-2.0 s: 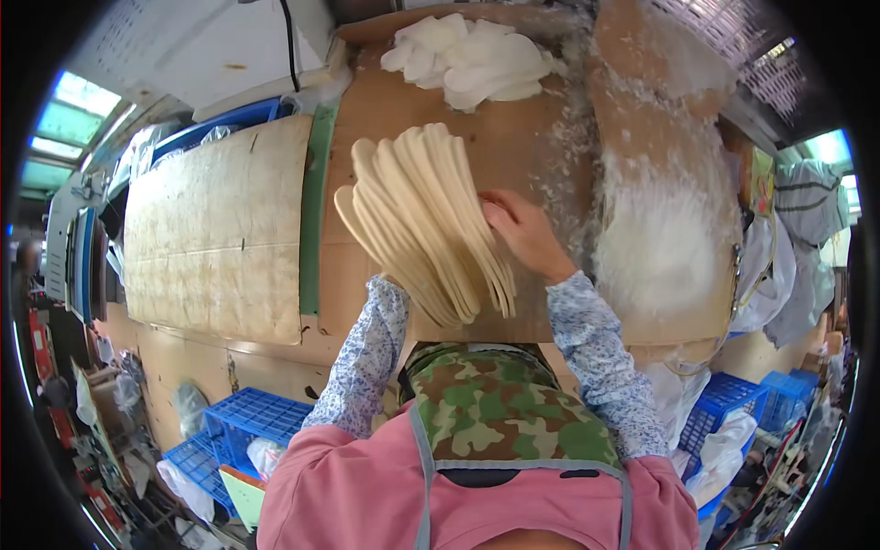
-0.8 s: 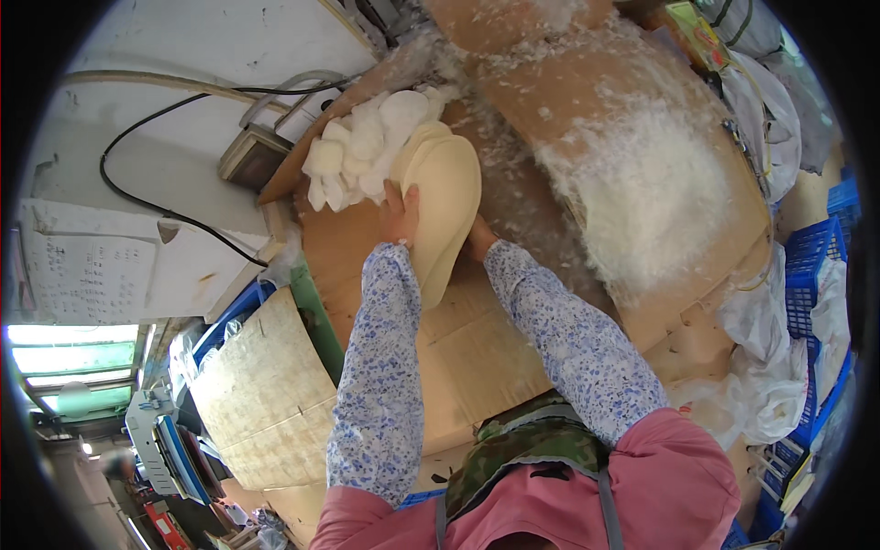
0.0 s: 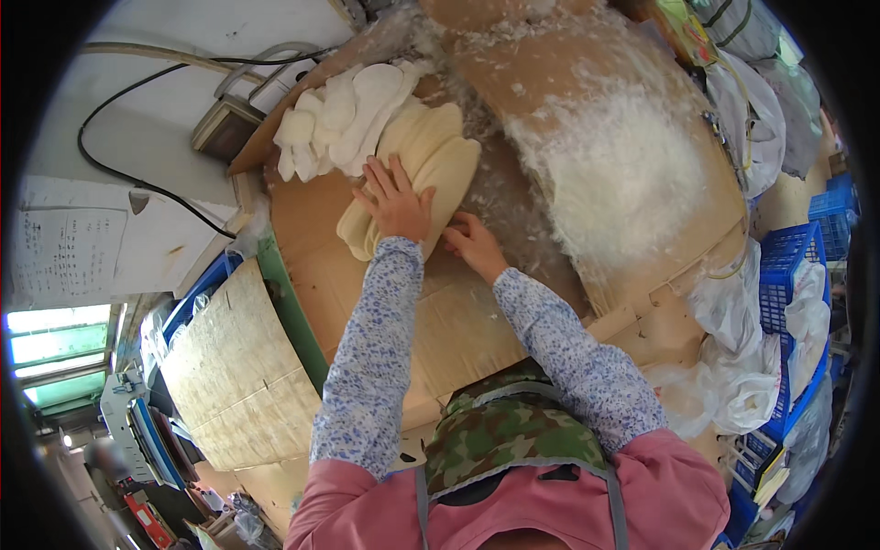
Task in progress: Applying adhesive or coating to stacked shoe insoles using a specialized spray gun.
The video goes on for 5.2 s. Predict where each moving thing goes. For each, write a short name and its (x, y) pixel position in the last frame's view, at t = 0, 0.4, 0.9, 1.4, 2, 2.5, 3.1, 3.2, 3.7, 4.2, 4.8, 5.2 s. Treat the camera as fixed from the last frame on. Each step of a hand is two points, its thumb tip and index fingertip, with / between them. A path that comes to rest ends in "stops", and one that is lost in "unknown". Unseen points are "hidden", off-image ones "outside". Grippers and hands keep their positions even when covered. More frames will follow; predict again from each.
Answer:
metal spray gun with blue nozzle: (719, 137) (719, 137) (719, 137) (719, 137) (719, 137) (720, 130) (746, 200) (732, 216) (695, 250) (679, 263) (713, 216) (728, 190)
left hand: (438, 190)/(399, 154) (435, 196)/(411, 158) (410, 217)/(417, 183) (638, 125)/(644, 111) (393, 227)/(369, 213) (622, 203)/(613, 180) (600, 239)/(590, 216) (601, 242)/(591, 221) (600, 253)/(585, 237) (600, 255)/(590, 241) stops
right hand: (451, 232)/(457, 217) (478, 298)/(470, 276) (706, 218)/(702, 206) (726, 220)/(724, 215) (735, 197)/(735, 189) (723, 154)/(723, 154) (748, 246)/(739, 234) (735, 259)/(727, 248) (706, 288)/(694, 259) (691, 295)/(683, 272) (717, 249)/(714, 233) (727, 227)/(725, 216)

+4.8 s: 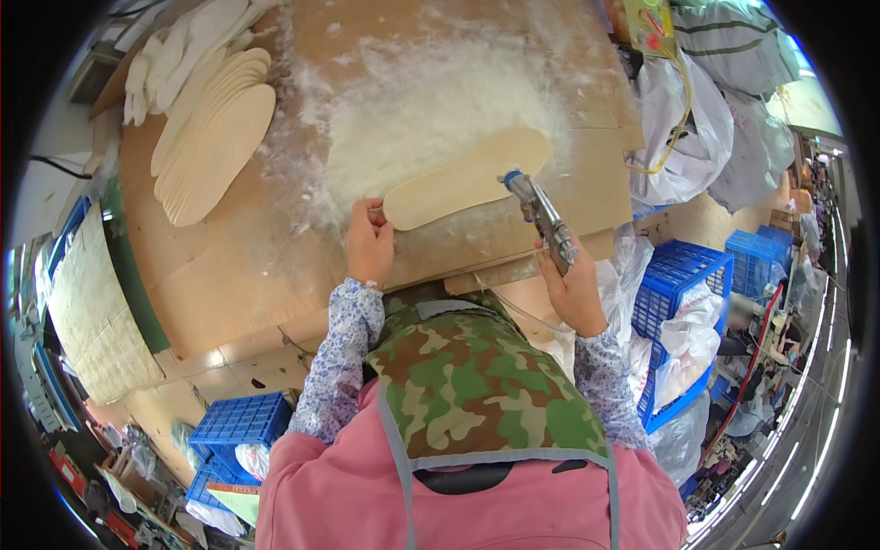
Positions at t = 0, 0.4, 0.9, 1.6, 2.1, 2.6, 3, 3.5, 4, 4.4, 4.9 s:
metal spray gun with blue nozzle: (542, 217) (587, 191) (464, 255) (594, 212) (509, 254) (587, 213) (472, 216) (440, 309) (488, 298) (473, 274) (536, 284)
cream insole: (467, 179) (466, 181) (471, 177) (465, 178) (460, 172) (229, 257) (202, 287) stops
cream insole: hidden hidden hidden hidden hidden hidden (225, 151) (225, 151) (244, 132) (245, 113) (375, 117)
left hand: (387, 224)/(380, 205) (384, 224)/(377, 206) (383, 225)/(384, 206) (385, 224)/(376, 204) (383, 219)/(379, 197) (205, 341)/(188, 323) (211, 357)/(198, 359) (337, 232)/(347, 212) (235, 175)/(229, 157) (211, 159)/(207, 120) (313, 145)/(316, 109)
right hand: (545, 256)/(547, 235) (574, 233)/(577, 218) (489, 284)/(486, 264) (587, 248)/(588, 232) (531, 282)/(530, 260) (573, 262)/(576, 225) (484, 274)/(485, 265) (478, 341)/(463, 298) (500, 337)/(503, 308) (484, 317)/(486, 289) (517, 321)/(520, 322)

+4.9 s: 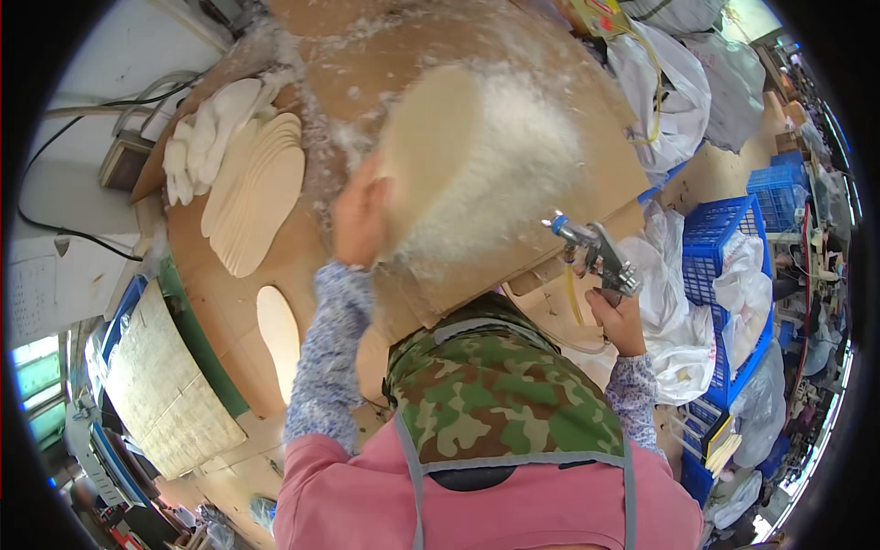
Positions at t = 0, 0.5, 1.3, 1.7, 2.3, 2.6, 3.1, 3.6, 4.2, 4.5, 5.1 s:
metal spray gun with blue nozzle: (597, 253) (581, 248) (552, 235) (594, 187) (576, 233) (546, 274) (600, 197) (627, 178) (561, 192) (587, 217) (591, 223)
cream insole: (424, 154) (503, 199) (512, 195) (507, 201) (508, 199) (509, 199) (506, 196) (370, 262) (303, 328) (267, 339) (267, 339)
cream insole: hidden hidden hidden hidden hidden hidden hidden (284, 194) (284, 194) (289, 190) (451, 144)
left hand: (382, 184)/(377, 154) (445, 234)/(433, 201) (453, 249)/(435, 225) (450, 251)/(438, 227) (450, 251)/(438, 227) (450, 253)/(436, 229) (453, 250)/(440, 225) (348, 357)/(314, 335) (284, 353)/(252, 344) (256, 255)/(240, 249) (369, 191)/(364, 177)
right hand: (591, 295)/(593, 297) (596, 285)/(590, 264) (574, 263)/(565, 240) (604, 220)/(600, 203) (592, 263)/(588, 247) (570, 295)/(562, 273) (609, 232)/(606, 216) (627, 215)/(620, 194) (570, 233)/(564, 214) (585, 259)/(587, 259) (580, 263)/(583, 270)

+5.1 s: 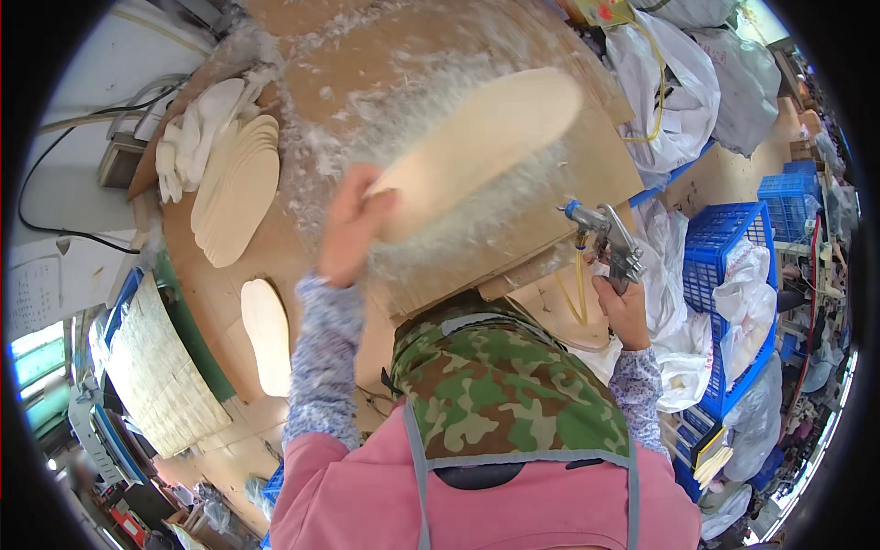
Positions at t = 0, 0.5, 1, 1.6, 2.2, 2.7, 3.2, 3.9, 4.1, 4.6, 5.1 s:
metal spray gun with blue nozzle: (610, 241) (502, 259) (534, 219) (581, 206) (498, 283) (618, 200) (549, 195) (583, 226) (586, 237) (591, 242) (506, 247)
cream insole: (474, 148) (484, 187) (484, 188) (482, 187) (486, 186) (450, 203) (273, 346) (289, 321) stops
cream insole: hidden hidden hidden hidden (247, 205) (247, 205) (247, 205) (248, 206) (251, 203) (482, 175) (488, 179)
left hand: (388, 200)/(383, 183) (416, 247)/(392, 218) (418, 244)/(401, 221) (415, 243)/(403, 220) (419, 241)/(410, 218) (399, 239)/(384, 210) (289, 403)/(270, 398) (230, 265)/(215, 274) (230, 247)/(221, 239) (422, 215)/(412, 200) (425, 237)/(402, 217)
right hand: (596, 281)/(598, 288) (530, 286)/(522, 258) (553, 251)/(548, 226) (588, 241)/(590, 220) (532, 311)/(519, 279) (604, 242)/(603, 233) (556, 236)/(558, 242) (579, 271)/(579, 275) (580, 277)/(584, 281) (590, 282)/(592, 268) (531, 270)/(521, 245)

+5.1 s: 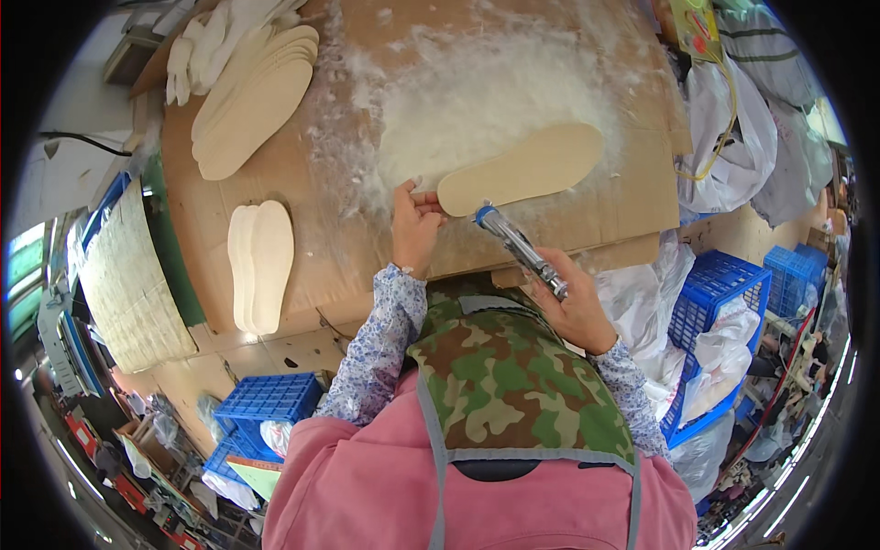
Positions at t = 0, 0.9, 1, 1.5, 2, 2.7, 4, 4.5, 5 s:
metal spray gun with blue nozzle: (521, 249) (620, 221) (601, 232) (517, 278) (630, 227) (638, 210) (639, 247) (624, 255) (512, 239)
cream insole: (521, 169) (522, 172) (522, 170) (524, 172) (522, 169) (302, 280) (288, 272) stops
cream insole: hidden hidden hidden (260, 121) (260, 121) (260, 121) (263, 131) (510, 163) (519, 166)
left hand: (437, 209)/(417, 181) (437, 205)/(422, 178) (438, 204)/(422, 178) (437, 211)/(426, 180) (444, 201)/(432, 169) (287, 364)/(260, 347) (225, 160)/(225, 135) (428, 195)/(401, 158) (421, 215)/(404, 173)
right hand: (540, 281)/(538, 253) (613, 257)/(620, 240) (599, 269)/(606, 250) (537, 315)/(535, 282) (623, 263)/(631, 245) (627, 255)/(625, 230) (620, 284)/(616, 291) (607, 294)/(608, 289) (533, 276)/(531, 243)

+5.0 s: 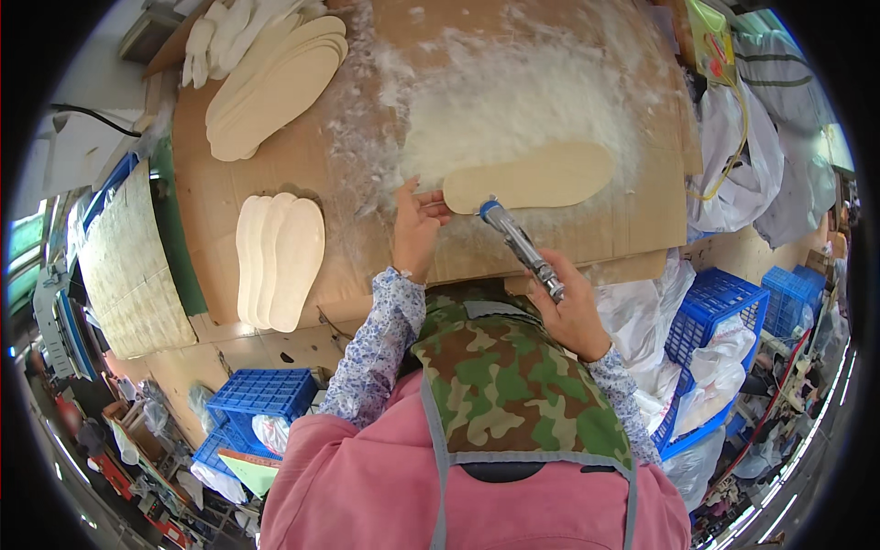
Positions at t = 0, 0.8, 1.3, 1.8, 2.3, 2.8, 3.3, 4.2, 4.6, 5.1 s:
metal spray gun with blue nozzle: (521, 247) (631, 238) (555, 267) (566, 266) (661, 248) (608, 221) (563, 227) (578, 304) (598, 267) (557, 254)
cream insole: (247, 260) (247, 260) (247, 260) (247, 260) (247, 260) (247, 260) (247, 260) (247, 260) (248, 240) (241, 228)
cream insole: (257, 260) (257, 260) (257, 260) (257, 260) (257, 260) (257, 260) (257, 260) (257, 260) (266, 244) (258, 231)
cream insole: (529, 177) (525, 182) (529, 179) (531, 179) (509, 179) (300, 273) (309, 275) stops
left hand: (433, 219)/(418, 177) (432, 214)/(420, 177) (433, 216)/(420, 178) (441, 211)/(428, 173) (431, 205)/(402, 160) (274, 349)/(246, 331) (266, 342)/(242, 329) (450, 205)/(449, 220) (249, 252)/(232, 245) (229, 230)/(218, 221)
right hand: (538, 284)/(539, 253) (619, 273)/(628, 255) (560, 304)/(564, 279) (568, 307)/(576, 281) (642, 282)/(638, 277) (597, 265)/(596, 270) (553, 280)/(554, 278) (581, 347)/(582, 325) (594, 311)/(590, 317) (551, 300)/(557, 267)

